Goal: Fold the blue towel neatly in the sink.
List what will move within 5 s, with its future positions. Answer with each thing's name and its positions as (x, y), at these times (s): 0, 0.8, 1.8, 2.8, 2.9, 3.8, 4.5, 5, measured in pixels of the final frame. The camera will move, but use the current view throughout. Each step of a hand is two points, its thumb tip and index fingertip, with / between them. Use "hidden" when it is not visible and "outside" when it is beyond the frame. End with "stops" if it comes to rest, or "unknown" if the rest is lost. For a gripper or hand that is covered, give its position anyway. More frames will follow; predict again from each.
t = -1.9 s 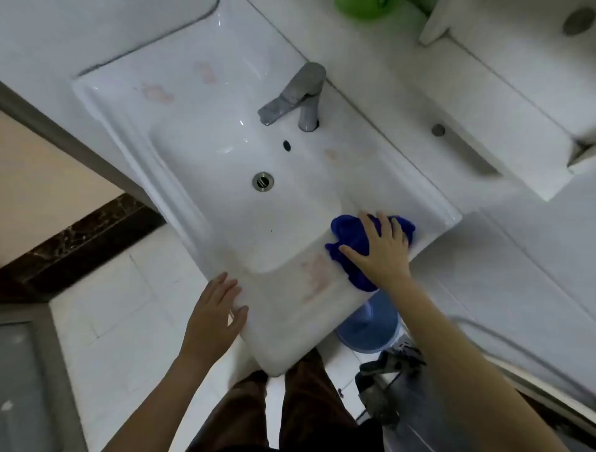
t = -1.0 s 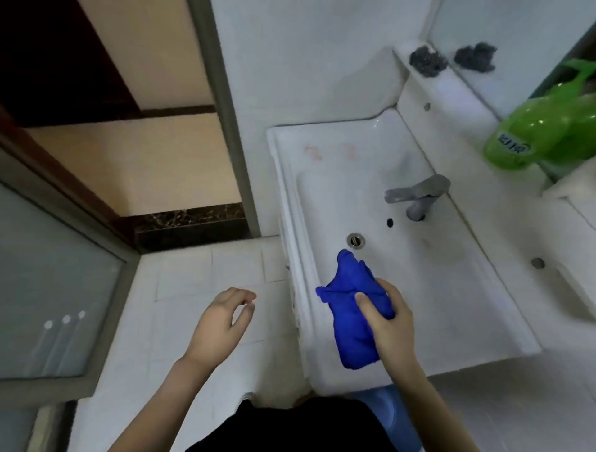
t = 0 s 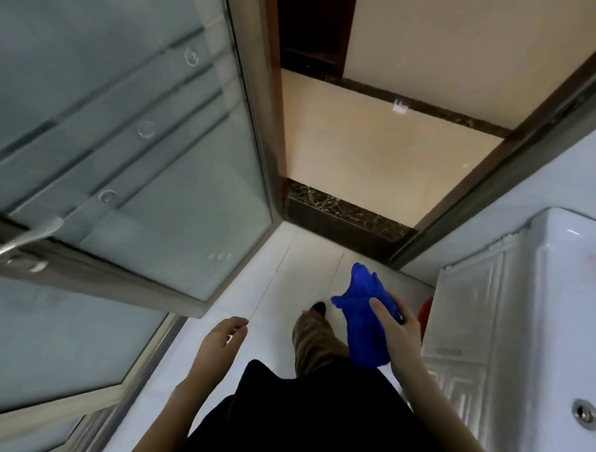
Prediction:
blue towel: (365, 314) (432, 198) outside outside outside (587, 412) outside (594, 425)
left hand: (244, 328)/(250, 324) (349, 156)/(352, 161) (575, 287)/(578, 291) outside outside (595, 366)/outside outside (565, 355)/(563, 347)
right hand: (372, 298)/(380, 290) (444, 188)/(448, 197) outside outside outside outside outside outside

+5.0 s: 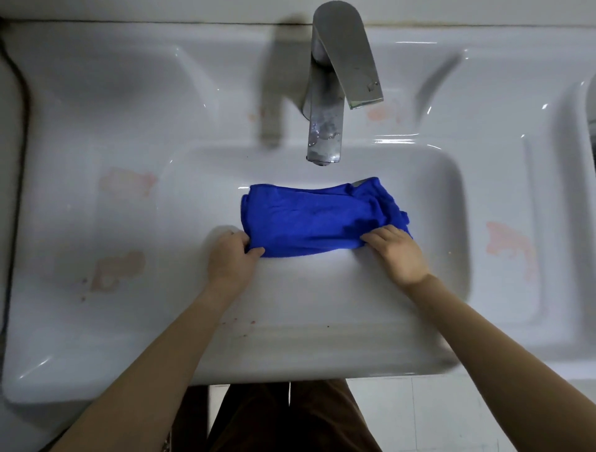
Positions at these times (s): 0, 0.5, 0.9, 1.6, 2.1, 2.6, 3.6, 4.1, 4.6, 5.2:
blue towel: (322, 219) (312, 231) (315, 230) (315, 241) (316, 235) (304, 221) (334, 233) (358, 229) (321, 228) (306, 223)
left hand: (258, 249)/(249, 255) (261, 240)/(239, 249) (264, 234)/(265, 221) (260, 250)/(247, 252) (243, 232)/(243, 226) (248, 234)/(243, 220) (298, 222)/(296, 227) (350, 231)/(346, 221) (294, 231)/(288, 231) (296, 225)/(288, 217)
right hand: (375, 251)/(368, 239) (375, 230)/(396, 228) (367, 225)/(370, 228) (375, 246)/(402, 254) (391, 228)/(388, 235) (375, 223)/(378, 234) (383, 241)/(391, 214) (389, 244)/(398, 220) (360, 237)/(359, 207) (345, 232)/(349, 208)

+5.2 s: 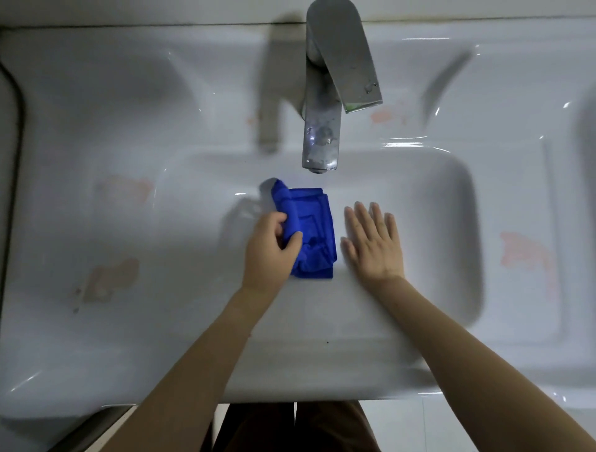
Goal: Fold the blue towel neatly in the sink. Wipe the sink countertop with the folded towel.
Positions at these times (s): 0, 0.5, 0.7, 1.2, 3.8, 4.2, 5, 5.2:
blue towel: (305, 231) (311, 230) (311, 229) (307, 229) (94, 150) (91, 170) (122, 165) (87, 240)
left hand: (295, 233)/(287, 225) (316, 249)/(308, 225) (317, 250)/(308, 226) (248, 269)/(239, 242) (40, 378)/(69, 376) (49, 374)/(68, 377) (39, 377)/(59, 383) (36, 378)/(57, 383)
right hand: (348, 239)/(353, 214) (349, 238)/(352, 212) (348, 238)/(352, 211) (299, 236)/(327, 232) (86, 162)/(91, 133) (72, 175)/(81, 148) (102, 171)/(114, 148) (84, 255)/(87, 229)

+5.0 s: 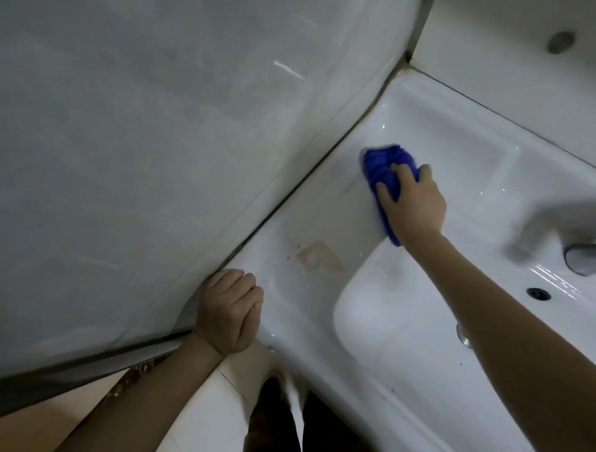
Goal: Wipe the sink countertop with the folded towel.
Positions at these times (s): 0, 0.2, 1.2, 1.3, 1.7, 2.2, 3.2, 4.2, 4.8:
blue towel: (393, 188) (335, 219) (309, 243) (328, 251) (295, 264) (297, 272) (278, 294) (285, 281) (296, 263)
left hand: (257, 291)/(251, 301) (257, 290)/(251, 301) (258, 292)/(251, 300) (257, 291)/(250, 299) (258, 292)/(252, 299) (257, 291)/(250, 303) (218, 337)/(244, 304) (243, 333)/(250, 302) (250, 331)/(245, 302)
right hand: (380, 183)/(395, 173) (327, 228)/(339, 211) (299, 247)/(311, 228) (323, 253)/(332, 235) (290, 268)/(302, 246) (294, 279)/(304, 253) (268, 294)/(273, 269) (279, 290)/(284, 264) (282, 271)/(294, 245)

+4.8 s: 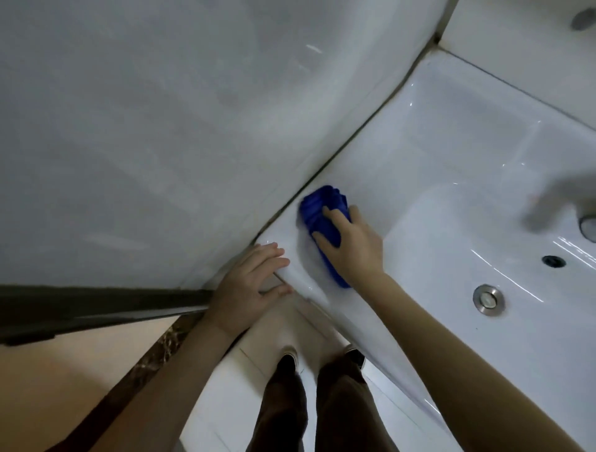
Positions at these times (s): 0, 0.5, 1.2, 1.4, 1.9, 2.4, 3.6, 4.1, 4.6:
blue towel: (329, 229) (302, 263) (354, 324) (308, 278) (305, 271) (367, 325) (364, 324) (352, 308) (411, 362)
left hand: (290, 285)/(284, 261) (282, 283)/(279, 258) (280, 284)/(277, 260) (279, 282)/(278, 258) (268, 274)/(278, 255) (306, 297)/(307, 280) (309, 300)/(308, 284) stops
right hand: (316, 235)/(326, 213) (286, 251)/(288, 256) (340, 311)/(351, 305) (298, 267)/(308, 269) (299, 263)/(310, 276) (365, 313)/(372, 332) (363, 315)/(368, 333) (349, 301)/(355, 324) (409, 353)/(411, 371)

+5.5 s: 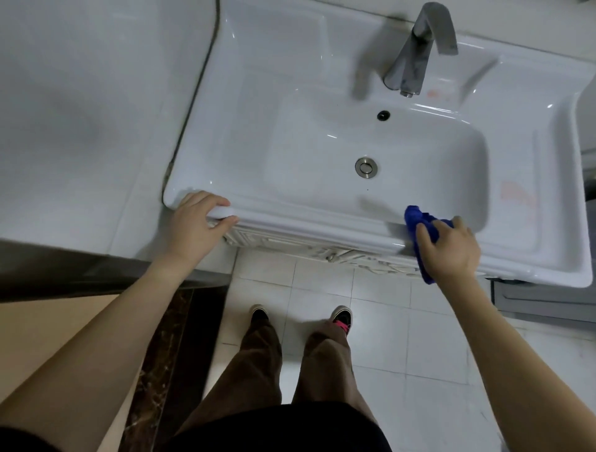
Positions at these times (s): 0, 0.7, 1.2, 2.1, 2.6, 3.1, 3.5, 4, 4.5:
blue towel: (426, 238) (407, 233) (402, 233) (446, 233) (515, 246) (542, 259) (472, 246) (455, 243) (526, 260)
left hand: (233, 220)/(226, 210) (235, 220)/(227, 209) (235, 220)/(231, 210) (376, 243)/(364, 236) (382, 239)/(365, 236) (383, 239)/(366, 237) (383, 240)/(366, 237) (387, 240)/(368, 235) (377, 240)/(365, 234)
right hand: (422, 224)/(429, 242) (403, 222)/(408, 234) (401, 223)/(406, 236) (445, 232)/(449, 245) (516, 246)/(517, 262) (551, 249)/(548, 266) (477, 239)/(481, 255) (458, 238)/(461, 251) (533, 253)/(536, 267)

